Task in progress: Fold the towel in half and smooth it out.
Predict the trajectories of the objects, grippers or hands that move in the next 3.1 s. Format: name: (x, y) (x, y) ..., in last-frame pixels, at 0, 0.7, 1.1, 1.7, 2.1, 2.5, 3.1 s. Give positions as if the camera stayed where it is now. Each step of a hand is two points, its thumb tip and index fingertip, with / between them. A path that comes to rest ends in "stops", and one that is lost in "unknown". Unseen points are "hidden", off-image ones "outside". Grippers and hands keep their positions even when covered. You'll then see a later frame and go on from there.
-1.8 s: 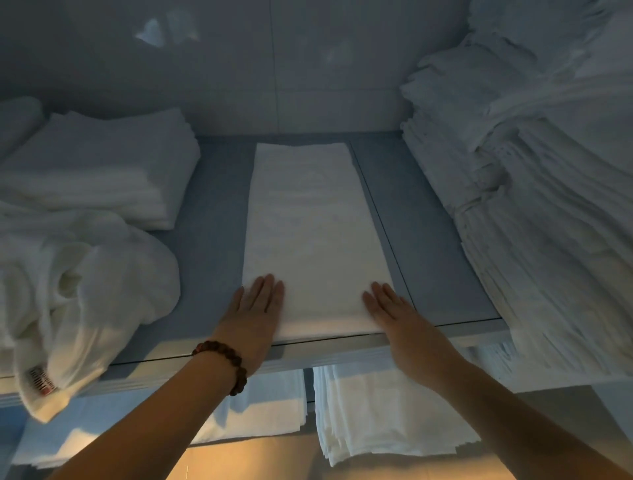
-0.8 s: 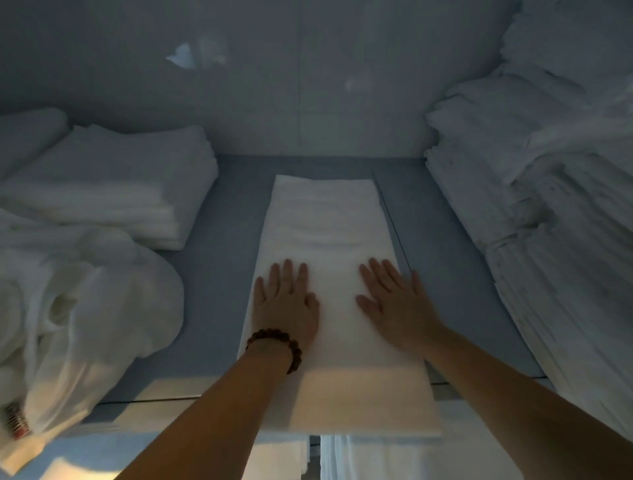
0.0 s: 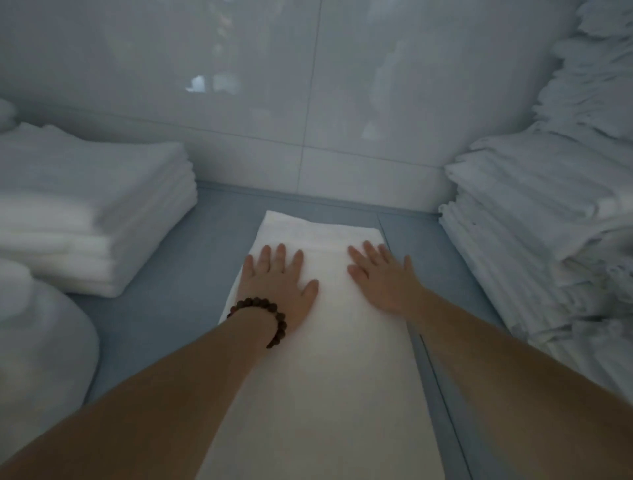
white folded towel: (326, 332) (328, 328) (316, 337) (307, 343) (310, 356) (319, 377) (317, 402)
left hand: (311, 275)/(296, 244) (315, 281)/(293, 246) (307, 331)/(305, 289) (296, 362)/(293, 316) (279, 458)/(278, 393) outside/(318, 466) outside
right hand: (352, 265)/(352, 243) (341, 248)/(344, 231) (340, 332)/(347, 296) (319, 354)/(330, 312) (340, 451)/(352, 384) outside/(338, 450) outside

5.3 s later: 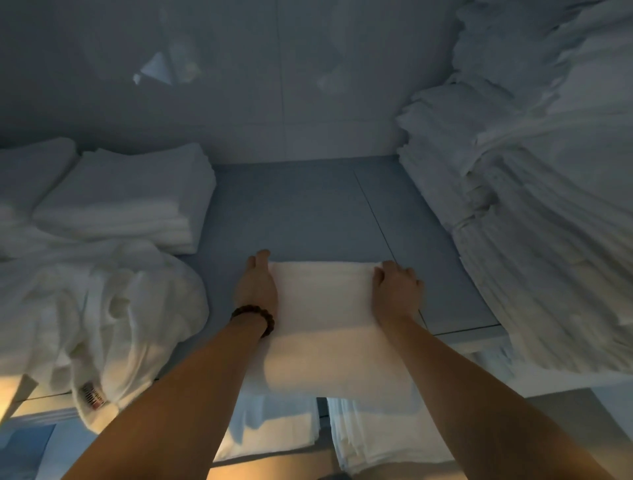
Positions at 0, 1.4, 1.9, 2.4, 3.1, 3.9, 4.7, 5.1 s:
white folded towel: (326, 327) (321, 293) (320, 293) (322, 291) (375, 256) (385, 224) stops
left hand: (259, 275)/(262, 251) (306, 304)/(298, 273) (304, 261)/(301, 237) (306, 306)/(299, 276) (370, 269)/(352, 243) (375, 236)/(357, 218) (279, 289)/(262, 269) (99, 328)/(85, 299)
right hand: (381, 267)/(384, 271) (328, 296)/(339, 266) (312, 265)/(314, 241) (314, 300)/(322, 271) (380, 261)/(382, 238) (403, 228)/(405, 212) (375, 264)/(375, 245) (213, 291)/(220, 275)

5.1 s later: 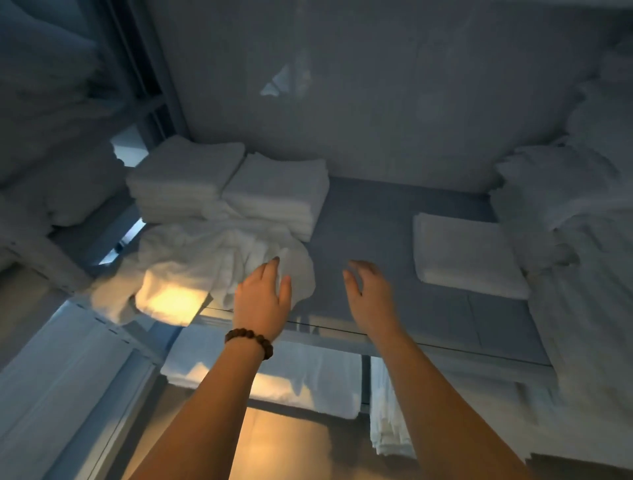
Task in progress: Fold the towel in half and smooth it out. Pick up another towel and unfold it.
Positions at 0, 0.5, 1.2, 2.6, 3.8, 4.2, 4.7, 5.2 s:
white towel with label: (223, 265) (223, 265) (223, 265) (224, 193) (249, 209) (283, 200) (326, 163) (407, 246)
crumpled white towel: (129, 287) (129, 287) (129, 287) (151, 223) (196, 265) (222, 217) stops
left hand: (286, 275)/(276, 257) (212, 265)/(200, 251) (185, 267)/(164, 253) (144, 107)/(148, 90) (179, 109)/(191, 110) (199, 206)/(212, 181) (218, 116)/(206, 107) (359, 195)/(359, 188)
right hand: (347, 272)/(348, 263) (266, 256)/(264, 246) (205, 258)/(206, 241) (197, 134)/(199, 129) (211, 167)/(215, 170) (252, 170)/(242, 163) (336, 136)/(324, 122) (471, 230)/(463, 235)

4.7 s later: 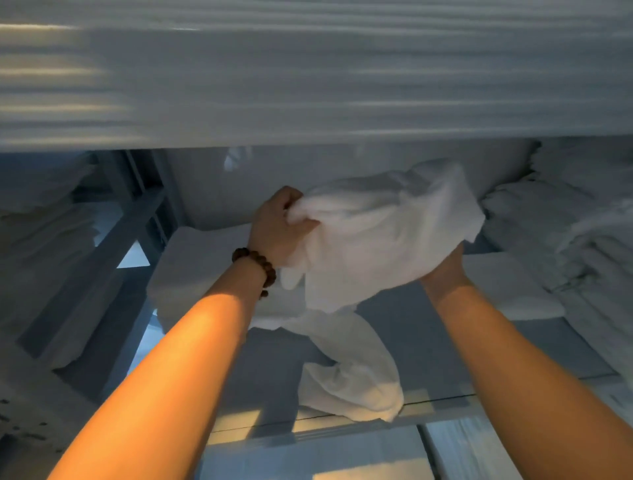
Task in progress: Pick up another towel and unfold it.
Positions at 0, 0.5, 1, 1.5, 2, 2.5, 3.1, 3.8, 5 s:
white towel with label: (376, 233) (491, 289) (509, 332) (540, 345) (544, 351) (510, 347) (491, 311) (530, 328) (511, 327)
left hand: (318, 217)/(304, 210) (433, 260)/(424, 252) (468, 297)/(450, 275) (529, 276)/(519, 271) (520, 292)/(509, 267) (477, 240)/(480, 253) (419, 223)/(411, 239) (492, 253)/(484, 244) (424, 248)/(434, 237)
right hand: (435, 217)/(421, 206) (545, 273)/(545, 280) (541, 291)/(536, 288) (526, 278)/(522, 271) (504, 270)/(512, 276) (497, 295)/(498, 298) (509, 276)/(507, 284) (492, 245)/(483, 244) (525, 282)/(520, 287)

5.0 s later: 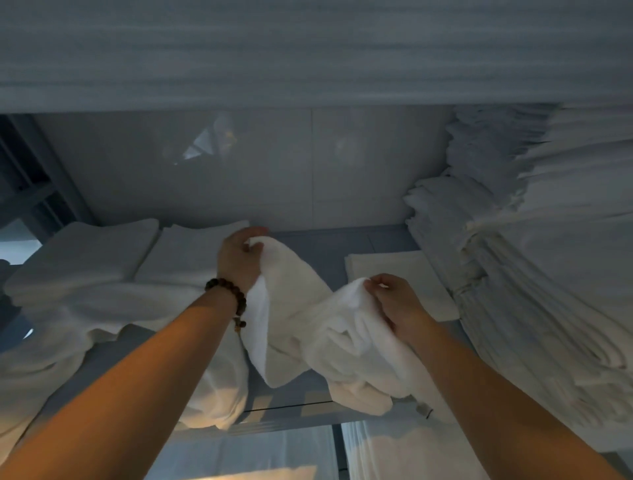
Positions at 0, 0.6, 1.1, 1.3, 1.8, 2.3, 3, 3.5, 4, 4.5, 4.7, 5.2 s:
white towel with label: (331, 332) (319, 354) (314, 341) (314, 339) (294, 335) (286, 340) (384, 450) outside outside outside outside outside
left hand: (256, 246)/(267, 233) (313, 298)/(301, 276) (278, 311)/(282, 306) (274, 298)/(272, 295) (276, 271)/(286, 262) (287, 261)/(287, 257) (342, 394)/(329, 388) (306, 461)/(280, 466) outside outside outside (173, 444)/(176, 445)
right hand: (367, 283)/(363, 288) (305, 296)/(294, 278) (362, 267)/(354, 265) (374, 278)/(374, 279) (284, 273)/(291, 271) (296, 242)/(295, 242) (421, 265)/(436, 264) (490, 282)/(507, 279) (530, 270)/(549, 272) (542, 268)/(582, 287) (567, 284)/(604, 301) (586, 356)/(602, 359)

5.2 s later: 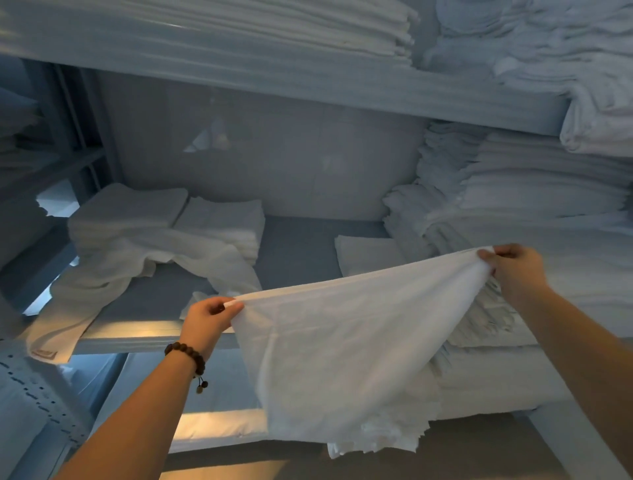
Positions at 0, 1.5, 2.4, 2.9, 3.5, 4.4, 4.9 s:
white towel with label: (351, 341) (345, 345) (348, 392) (362, 363) (344, 326) (334, 357) (353, 341)
left hand: (241, 304)/(242, 305) (237, 283)/(235, 278) (358, 292)/(359, 288) (358, 277)/(369, 269) (298, 244)/(303, 234) (297, 294)/(295, 289) (302, 286)/(300, 281)
right hand: (477, 253)/(483, 253) (445, 300)/(449, 298) (360, 295)/(358, 292) (399, 277)/(395, 283) (416, 269)/(416, 264) (404, 296)/(406, 294) (413, 289)/(416, 290)

